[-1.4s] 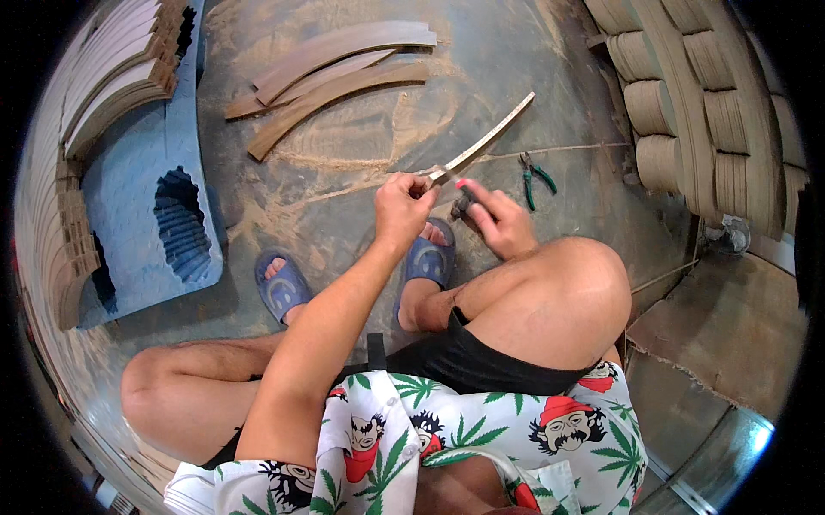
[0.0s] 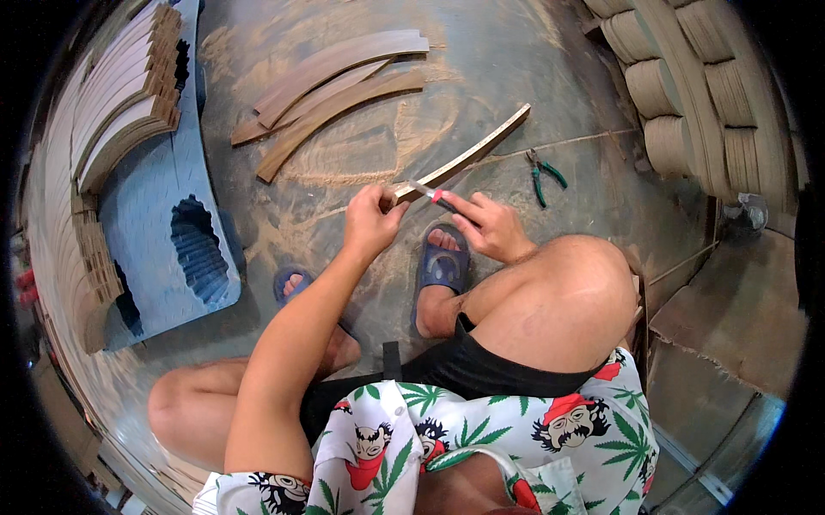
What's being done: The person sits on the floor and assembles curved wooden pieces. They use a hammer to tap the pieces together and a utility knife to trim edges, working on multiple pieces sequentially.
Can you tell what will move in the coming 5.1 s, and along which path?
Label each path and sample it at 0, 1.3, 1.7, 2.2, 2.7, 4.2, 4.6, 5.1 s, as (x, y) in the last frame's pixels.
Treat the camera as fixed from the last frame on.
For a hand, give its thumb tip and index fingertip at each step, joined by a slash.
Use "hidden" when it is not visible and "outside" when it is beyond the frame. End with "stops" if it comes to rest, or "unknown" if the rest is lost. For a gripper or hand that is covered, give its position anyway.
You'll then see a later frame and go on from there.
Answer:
curved wooden strip: (464, 160) (439, 179) (439, 179) (441, 182) (429, 187) (450, 175) (470, 170) (478, 165)
red and black utility knife: (441, 200) (540, 154) (523, 156) (463, 185) (528, 153) (424, 205) hidden hidden
left hand: (404, 206)/(388, 205) (358, 213)/(339, 213) (359, 213)/(339, 214) (364, 214)/(346, 215) (346, 220)/(328, 220) (371, 207)/(370, 211) (407, 203)/(406, 206) (417, 197)/(416, 202)
right hand: (462, 214)/(450, 185) (538, 165)/(538, 144) (518, 174)/(518, 154) (479, 205)/(468, 178) (532, 160)/(529, 147) (467, 232)/(456, 205) (471, 242)/(460, 216) (484, 235)/(479, 206)

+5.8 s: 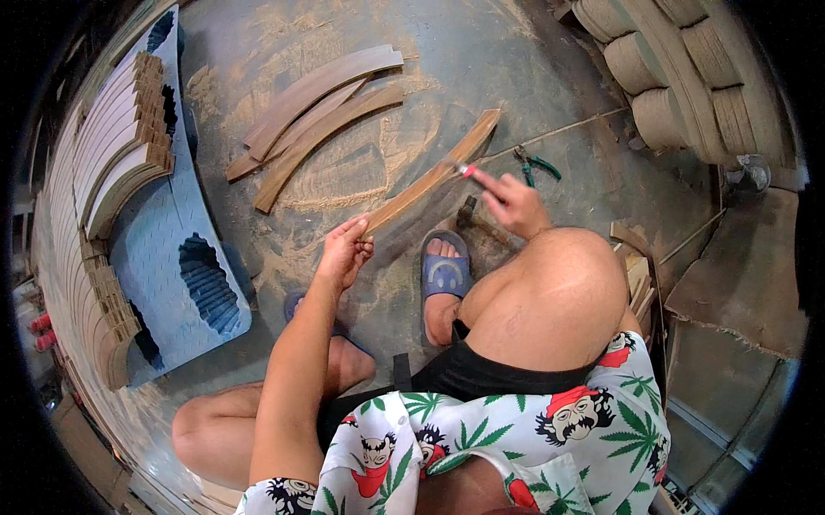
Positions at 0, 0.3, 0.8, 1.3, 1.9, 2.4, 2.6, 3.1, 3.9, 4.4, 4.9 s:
curved wooden strip: (432, 178) (418, 176) (407, 177) (392, 176) (415, 176) (452, 156) (460, 152) (473, 142) (478, 158) (452, 84) (412, 122)
red and black utility knife: (473, 174) (474, 172) (502, 144) (488, 146) (493, 154) (460, 190) (438, 215) (463, 208) (512, 174) (503, 208) (493, 183)
left hand: (363, 219)/(370, 215) (346, 221)/(355, 218) (332, 220)/(340, 218) (314, 226)/(316, 236) (338, 220)/(342, 224) (381, 196)/(387, 194) (386, 196)/(392, 196) (414, 181)/(419, 186) (441, 188)/(452, 195) (469, 206)/(460, 170) (430, 203)/(430, 177)
right hand: (494, 192)/(486, 168) (487, 188)/(476, 161) (499, 159)/(495, 133) (487, 163)/(479, 144) (496, 171)/(494, 149) (469, 209)/(460, 181) (457, 232)/(444, 203) (476, 227)/(467, 200) (508, 191)/(521, 164) (488, 192)/(486, 188) (474, 194)/(470, 178)

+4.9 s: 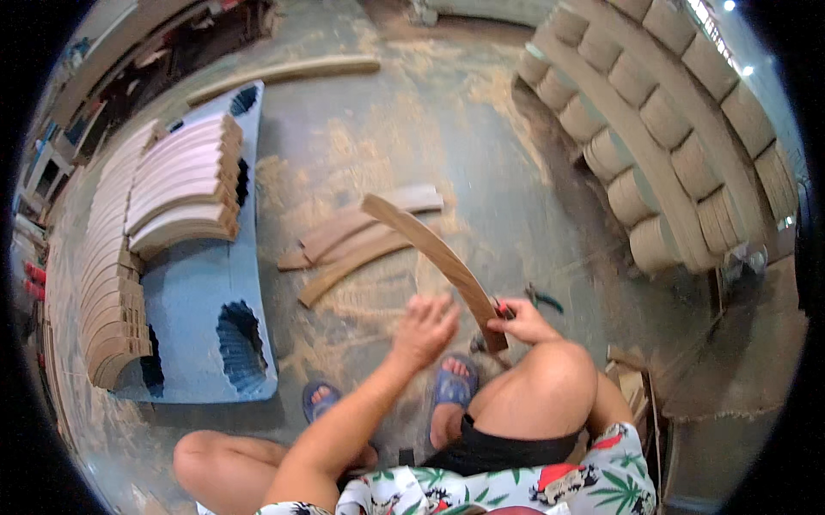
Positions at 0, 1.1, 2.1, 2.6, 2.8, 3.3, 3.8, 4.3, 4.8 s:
curved wooden strip: (445, 260) (423, 321) (419, 325) (425, 323) (423, 329) stops
red and black utility knife: (503, 310) (484, 307) (493, 291) (488, 305) stops
wooden-handled hammer: (487, 351) (487, 351) (487, 351) (485, 347) (478, 340) (439, 322) (486, 302) (491, 299) (465, 317)
left hand: (452, 326)/(455, 305) (401, 351)/(398, 327) (403, 356)/(399, 327) (422, 348)/(410, 323) (417, 354)/(407, 325) (414, 360)/(411, 334) stops
right hand: (487, 323)/(485, 310) (491, 316)/(489, 318) (504, 299)/(506, 288) (504, 367)/(507, 352) (501, 359)/(504, 347) (470, 339)/(471, 327) (512, 314)/(507, 312) (516, 308)/(511, 306) (496, 328)/(492, 325)

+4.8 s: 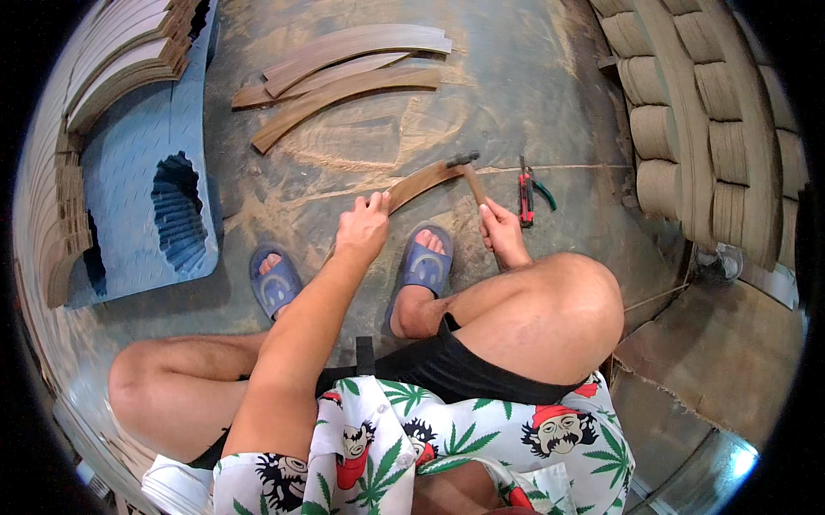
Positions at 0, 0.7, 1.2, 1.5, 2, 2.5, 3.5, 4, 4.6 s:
wooden-handled hammer: (477, 191) (439, 218) (457, 198) (490, 173) (510, 168) (493, 171) (485, 191) (508, 197) (503, 193)
right hand: (485, 205)/(479, 201) (472, 238)/(454, 221) (483, 224)/(474, 201) (495, 197)/(499, 173) (519, 189)/(514, 179) (512, 191)/(504, 181) (478, 221)/(485, 193) (501, 223)/(513, 201) (519, 203)/(506, 196)

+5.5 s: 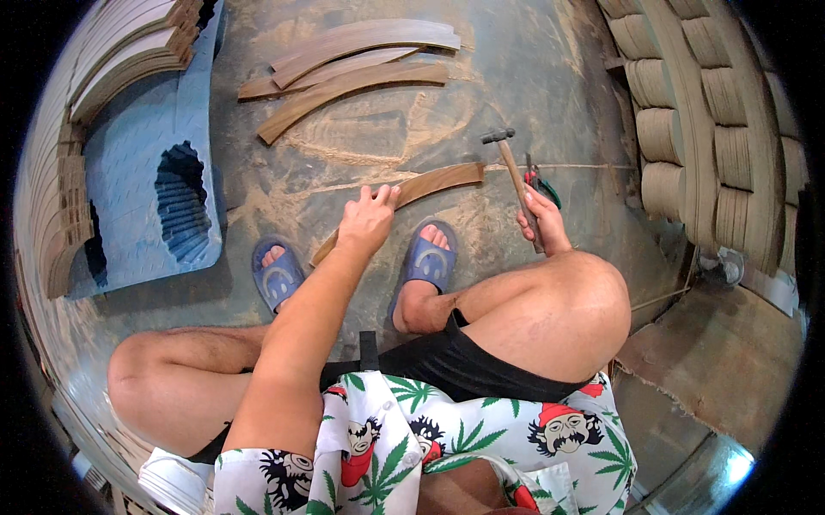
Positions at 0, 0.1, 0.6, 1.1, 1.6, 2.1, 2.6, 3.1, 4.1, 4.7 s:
curved wooden strip: (405, 192) (403, 192) (407, 194) (406, 193) (412, 191) (388, 174) (390, 173) (390, 172) (400, 197) (399, 191)
wooden-handled hammer: (514, 174) (503, 187) (439, 204) (501, 146) (515, 150) (503, 186) (502, 181) (499, 169) (476, 190) (538, 138)
left hand: (381, 215)/(393, 186) (381, 214)/(392, 188) (400, 227)/(397, 195) (398, 223)/(396, 197) (401, 223)/(398, 195) (366, 194)/(382, 159) (363, 197)/(383, 159) (364, 195)/(384, 158) (396, 221)/(382, 183) (390, 215)/(381, 179)
right hand: (525, 196)/(516, 186) (514, 205)/(506, 196) (462, 242)/(454, 216) (499, 180)/(503, 155) (510, 181)/(520, 163) (510, 212)/(510, 198) (508, 203)/(507, 185) (502, 203)/(509, 181) (500, 227)/(495, 204) (544, 182)/(540, 153)

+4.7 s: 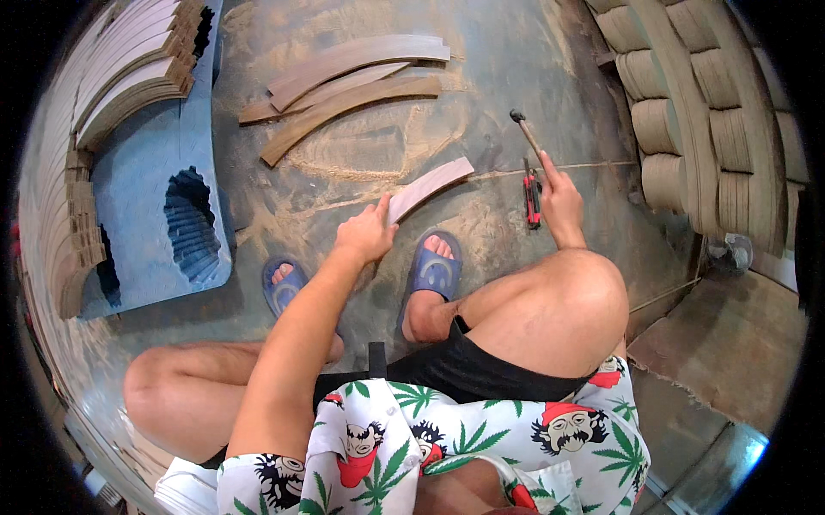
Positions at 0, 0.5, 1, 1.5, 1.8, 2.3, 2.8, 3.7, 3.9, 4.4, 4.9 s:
curved wooden strip: (400, 205) (400, 204) (395, 203) (394, 205) (395, 205) (396, 212) (396, 213) (397, 203) (411, 191) (421, 203) (410, 209)
wooden-handled hammer: (532, 142) (525, 168) (491, 188) (484, 188) (488, 187) (429, 214) (433, 209) (538, 186) (526, 193) (503, 184) (496, 188)
left hand: (392, 228)/(382, 194) (389, 230)/(382, 191) (385, 228)/(382, 189) (383, 230)/(381, 190) (385, 231)/(382, 190) (386, 234)/(381, 194) (389, 237)/(382, 197) (391, 226)/(391, 188) (399, 213)/(413, 185) (407, 223)/(419, 199) (372, 244)/(365, 215)
right hand: (541, 185)/(535, 156) (520, 197)/(524, 176) (501, 210)/(499, 195) (497, 211)/(496, 194) (497, 213)/(496, 198) (469, 247)/(453, 225) (475, 240)/(464, 214) (519, 210)/(524, 190) (513, 221)/(519, 200) (504, 228)/(508, 209) (496, 219)/(503, 198)

